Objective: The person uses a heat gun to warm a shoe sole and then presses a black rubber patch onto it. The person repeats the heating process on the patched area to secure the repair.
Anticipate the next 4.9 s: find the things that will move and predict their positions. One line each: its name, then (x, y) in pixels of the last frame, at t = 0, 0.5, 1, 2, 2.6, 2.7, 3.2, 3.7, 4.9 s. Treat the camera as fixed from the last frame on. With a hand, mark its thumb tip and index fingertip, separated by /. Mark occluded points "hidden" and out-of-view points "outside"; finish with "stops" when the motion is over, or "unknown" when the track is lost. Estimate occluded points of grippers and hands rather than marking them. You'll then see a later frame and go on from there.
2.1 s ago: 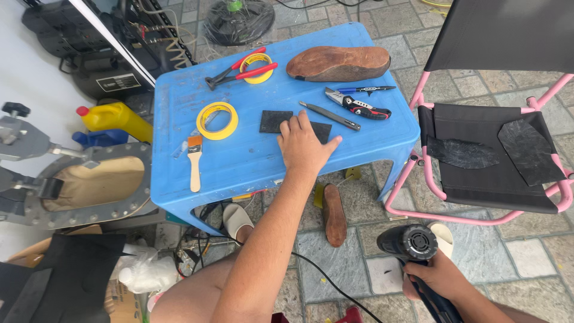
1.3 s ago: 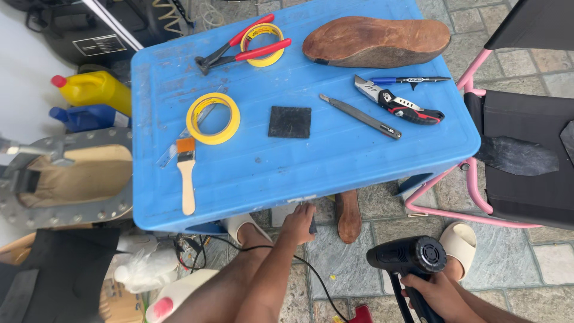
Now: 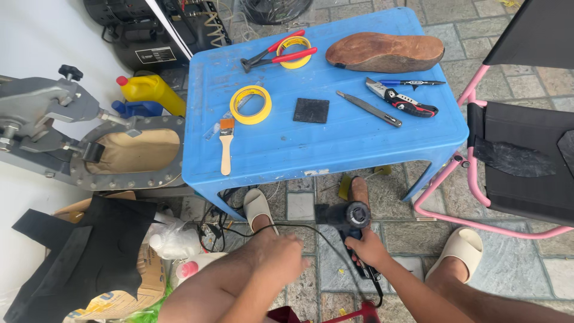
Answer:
black heat gun: (350, 223) (349, 222) (366, 210) (389, 212) (384, 238) (385, 237) (333, 212) (331, 217) (324, 215)
left hand: (304, 264)/(295, 250) (324, 280)/(317, 259) (226, 272)/(209, 264) (278, 214)/(275, 207) (217, 258)/(221, 259) (215, 262)/(220, 263) (184, 256)/(186, 252) (286, 277)/(288, 267) (278, 164)/(289, 178)
right hand: (346, 242)/(350, 240) (343, 242)/(348, 240) (360, 226)/(361, 229) (381, 230)/(386, 241) (388, 261)/(394, 254) (389, 257)/(395, 245) (334, 232)/(341, 227) (334, 236)/(341, 225) (326, 233)/(334, 226)

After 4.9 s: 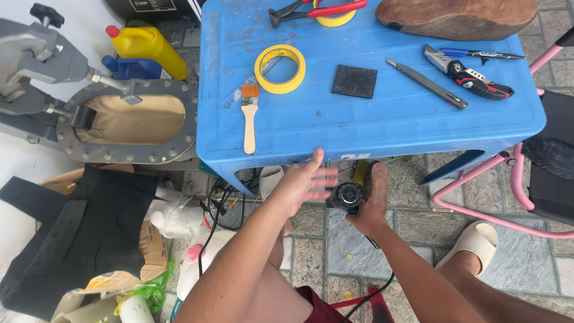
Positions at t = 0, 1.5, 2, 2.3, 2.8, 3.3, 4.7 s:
black heat gun: (347, 198) (358, 192) (350, 198) (348, 196) (352, 196) (350, 195) (354, 186)
left hand: (319, 150)/(325, 163) (320, 205)/(311, 194) (323, 203)/(317, 193) (325, 203)/(318, 193) (328, 203)/(321, 193) (328, 200)/(327, 181) (323, 203)/(318, 190)
right hand: (348, 217)/(357, 210) (352, 210)/(359, 215) (353, 219)/(359, 216) (351, 217)/(356, 217) (348, 211)/(355, 214) (352, 216)/(357, 217) (347, 202)/(356, 203)

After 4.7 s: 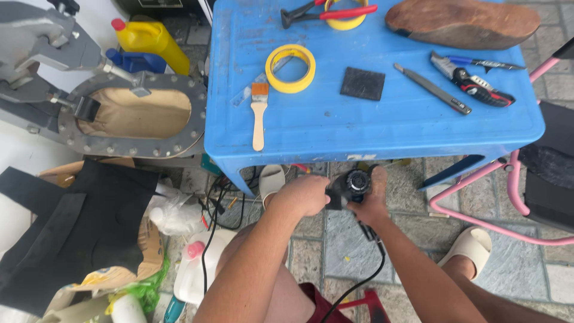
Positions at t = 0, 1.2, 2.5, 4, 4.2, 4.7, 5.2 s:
black heat gun: (355, 188) (379, 218) (365, 203) (345, 189) (342, 198) (351, 188) (346, 201)
left hand: (328, 201)/(322, 188) (328, 189)/(327, 188) (321, 205)/(322, 201) (315, 214)/(316, 213) (317, 213)/(317, 210) (315, 211)/(317, 210) (320, 210)/(320, 209)
right hand: (348, 203)/(356, 205) (366, 231)/(369, 236) (359, 219)/(363, 224) (338, 205)/(346, 207) (332, 215)/(345, 219) (347, 206)/(355, 206) (339, 220)/(347, 221)

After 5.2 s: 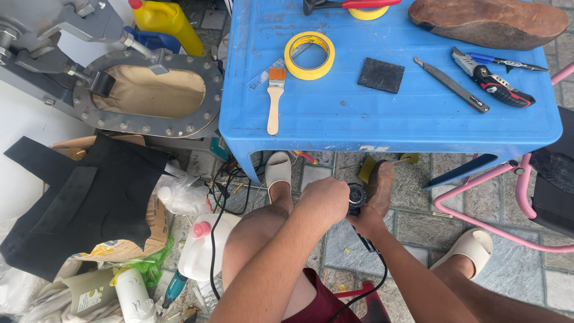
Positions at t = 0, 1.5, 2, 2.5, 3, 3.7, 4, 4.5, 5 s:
black heat gun: (355, 199) (363, 192) (364, 183) (364, 205) (375, 204) (368, 208) (373, 210) (365, 197) (351, 211)
left hand: (333, 206)/(333, 204) (332, 203)/(334, 198) (336, 202)/(336, 201) (330, 215)/(329, 207) (335, 204)/(336, 193) (332, 210)/(333, 198) (332, 208)/(333, 198) (324, 200)/(322, 196) (318, 160)/(317, 146)
right hand: (347, 218)/(354, 219) (357, 209)/(365, 213) (356, 199)/(363, 202) (357, 222)/(364, 226) (368, 221)/(375, 229) (363, 228)/(370, 236) (364, 225)/(370, 235) (357, 213)/(364, 220) (349, 229)/(357, 225)

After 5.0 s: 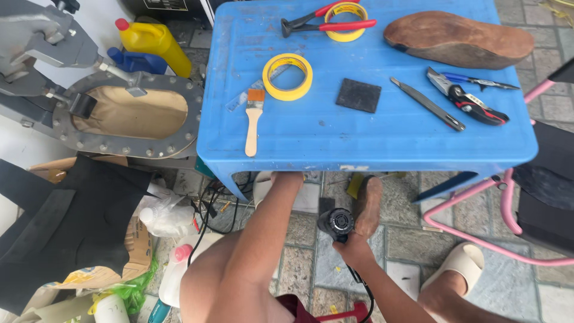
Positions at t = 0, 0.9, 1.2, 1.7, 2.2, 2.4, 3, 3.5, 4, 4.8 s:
black heat gun: (337, 225) (406, 205) (394, 231) (386, 250) (416, 229) (420, 209) (393, 214) (382, 248) (405, 248) (416, 198)
left hand: (301, 175)/(300, 161) (222, 268)/(227, 258) (220, 233)/(215, 221) (258, 242)/(239, 217) (366, 263)/(372, 248) (378, 252)/(386, 239) (355, 236)/(365, 227) (352, 240)/(365, 229) (352, 243)/(365, 227) (353, 238)/(364, 227)
right hand: (336, 244)/(344, 240) (395, 221)/(398, 224) (384, 245)/(388, 252) (378, 265)/(385, 270) (400, 240)/(403, 246) (404, 220)/(406, 226) (382, 228)/(386, 235) (372, 261)/(378, 264) (389, 255)/(392, 260) (400, 208)/(403, 210)

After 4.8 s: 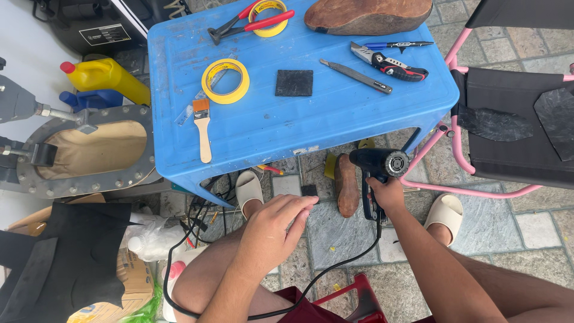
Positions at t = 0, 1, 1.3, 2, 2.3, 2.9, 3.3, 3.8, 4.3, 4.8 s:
black heat gun: (380, 167) (367, 211) (368, 219) (388, 188) (383, 169) (376, 183) (369, 212) (389, 204) (383, 164) (371, 180)
right hand: (368, 180)/(372, 182) (359, 225)/(365, 229) (358, 232)/(365, 235) (373, 198)/(378, 201) (369, 180)/(374, 185) (367, 198)/(371, 203) (361, 226)/(366, 229) (376, 215)/(380, 218) (370, 177)/(374, 181) (361, 195)/(366, 196)

